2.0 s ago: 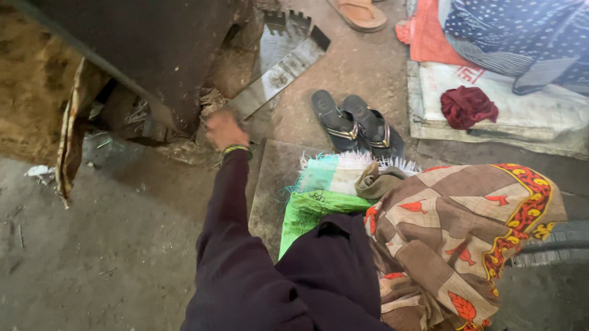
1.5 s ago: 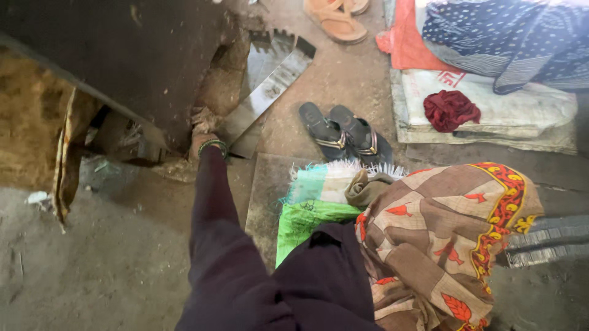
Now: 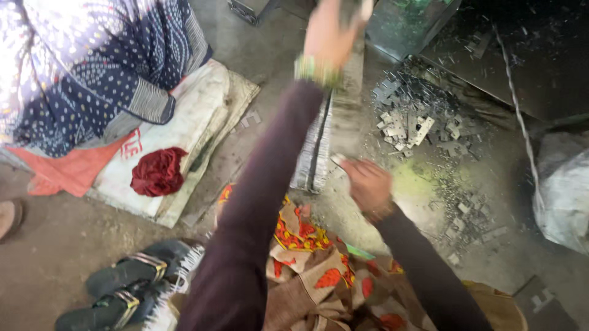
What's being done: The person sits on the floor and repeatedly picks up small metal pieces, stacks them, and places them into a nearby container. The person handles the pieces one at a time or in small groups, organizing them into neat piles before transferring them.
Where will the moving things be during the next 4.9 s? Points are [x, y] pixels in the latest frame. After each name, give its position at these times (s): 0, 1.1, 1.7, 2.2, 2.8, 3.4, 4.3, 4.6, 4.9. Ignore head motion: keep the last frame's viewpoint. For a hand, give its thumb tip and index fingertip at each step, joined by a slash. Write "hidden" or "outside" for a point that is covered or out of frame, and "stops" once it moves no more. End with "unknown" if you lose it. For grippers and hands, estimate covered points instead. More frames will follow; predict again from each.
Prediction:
right hand: [354, 175]/[343, 162] [385, 84]/[406, 70] [396, 93]/[418, 74] [408, 154]/[408, 133] [467, 131]/[491, 130] [413, 220]/[425, 213] [402, 212]/[418, 203] [404, 208]/[410, 199] [400, 235]/[412, 230]

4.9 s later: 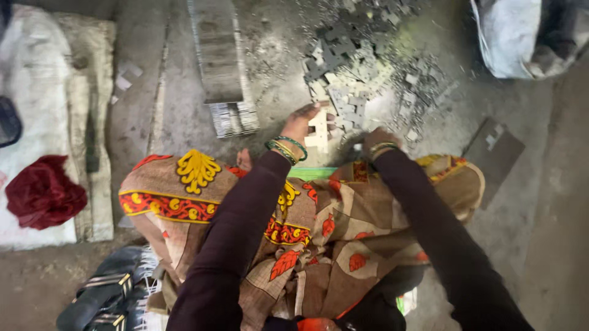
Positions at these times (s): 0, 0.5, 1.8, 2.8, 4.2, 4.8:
stack of notched metal plates: [318, 131] [300, 127] [296, 128] [293, 113] [288, 115] [288, 118]
left hand: [315, 105]/[326, 105] [295, 103]/[302, 96] [289, 101]/[301, 104] [280, 91]/[297, 100] [290, 96]/[297, 104] [290, 96]/[298, 103]
right hand: [362, 143]/[373, 133] [374, 127]/[393, 114] [351, 118]/[371, 106] [334, 121]/[338, 109] [342, 97]/[336, 71] [346, 128]/[353, 105]

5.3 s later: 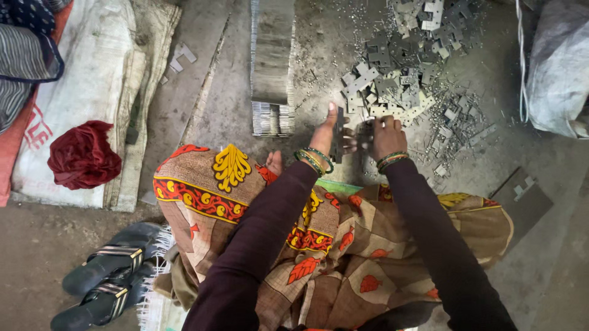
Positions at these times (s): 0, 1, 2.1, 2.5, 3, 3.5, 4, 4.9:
stack of notched metal plates: [339, 133] [332, 124] [338, 115] [334, 118] [332, 124] [337, 123] [339, 121] [342, 127]
notched metal plate: hidden hidden [368, 51] [392, 57] [375, 108] hidden hidden hidden
left hand: [330, 104]/[349, 120] [329, 99]/[343, 111] [330, 93]/[352, 104] [332, 99]/[344, 108] [329, 100]/[347, 110] [337, 103]/[348, 111] stops
right hand: [369, 141]/[374, 119] [377, 82]/[369, 61] [377, 64]/[389, 48] [414, 52]/[410, 54] [391, 107]/[388, 100] [404, 115]/[409, 105] [420, 110]/[415, 98] [497, 125]/[513, 109]

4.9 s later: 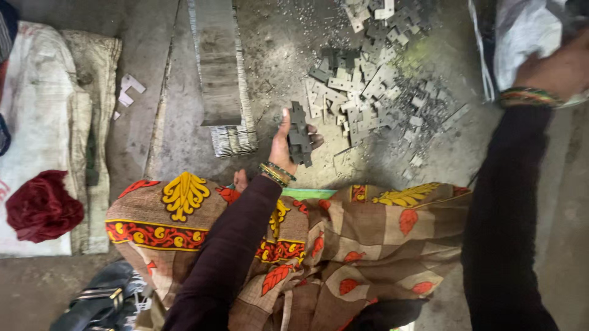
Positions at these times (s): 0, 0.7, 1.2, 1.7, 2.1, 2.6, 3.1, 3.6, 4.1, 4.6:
stack of notched metal plates: [299, 134] [299, 138] [300, 136] [307, 142] [305, 140] [307, 134] [305, 134] [306, 137] [305, 133] [310, 140]
left hand: [284, 113]/[306, 119] [296, 116]/[309, 123] [297, 115]/[310, 123] [298, 118]/[319, 124] [302, 118]/[317, 124] [305, 116]/[317, 121] [306, 118]/[315, 119] [296, 115]/[316, 121] [302, 116]/[315, 116] [304, 117]/[322, 123]
right hand: [462, 104]/[475, 86] [391, 116]/[401, 108] [399, 112]/[402, 96] [384, 85]/[372, 74] [373, 110]/[375, 101] [373, 121]/[374, 115] [389, 126]/[404, 116] [366, 126]/[398, 99] [362, 132]/[360, 109] [373, 107]/[369, 97]

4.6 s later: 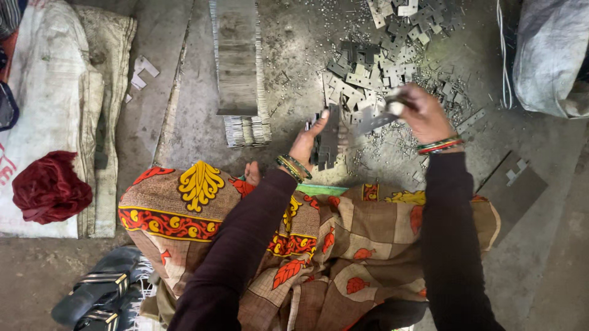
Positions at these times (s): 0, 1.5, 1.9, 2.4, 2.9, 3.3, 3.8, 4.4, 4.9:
stack of notched metal plates: [326, 136] [323, 126] [318, 124] [321, 125] [315, 125] [314, 124] [314, 125] [317, 124] [321, 129]
notched metal plate: hidden hidden hidden hidden hidden hidden [373, 108] [336, 114] hidden
left hand: [322, 113]/[339, 119] [307, 108]/[333, 106] [290, 101]/[329, 98] [308, 106]/[328, 103] [306, 105]/[322, 103] [308, 106]/[322, 103] [309, 107]/[318, 105] [320, 116]/[319, 111] [308, 106]/[335, 106]
right hand: [392, 106]/[389, 96] [376, 109]/[379, 90] [397, 134]/[401, 125] [403, 113]/[435, 101] [387, 120]/[398, 104] [407, 119]/[419, 106] [381, 113]/[382, 106] [369, 119]/[367, 106] [372, 118]/[356, 99]

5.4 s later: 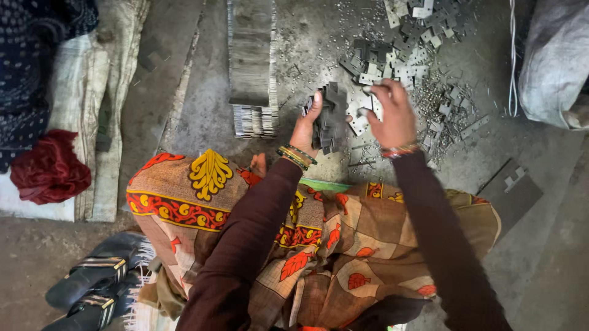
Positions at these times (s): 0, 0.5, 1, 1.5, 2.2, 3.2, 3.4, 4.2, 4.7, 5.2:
left hand: [318, 96]/[339, 99] [328, 100]/[347, 102] [320, 100]/[351, 102] [334, 106]/[340, 97] [334, 105]/[327, 97] [320, 96]/[339, 94] [324, 98]/[334, 94] [324, 98]/[344, 96] [326, 99]/[332, 92] [316, 96]/[342, 93]
right hand: [369, 119]/[379, 100] [398, 89]/[399, 81] [379, 129]/[381, 105] [391, 109]/[393, 99] [365, 108]/[375, 107] [402, 103]/[407, 89] [386, 93]/[390, 82] [430, 124]/[430, 112] [390, 119]/[397, 111] [427, 91]/[426, 79]

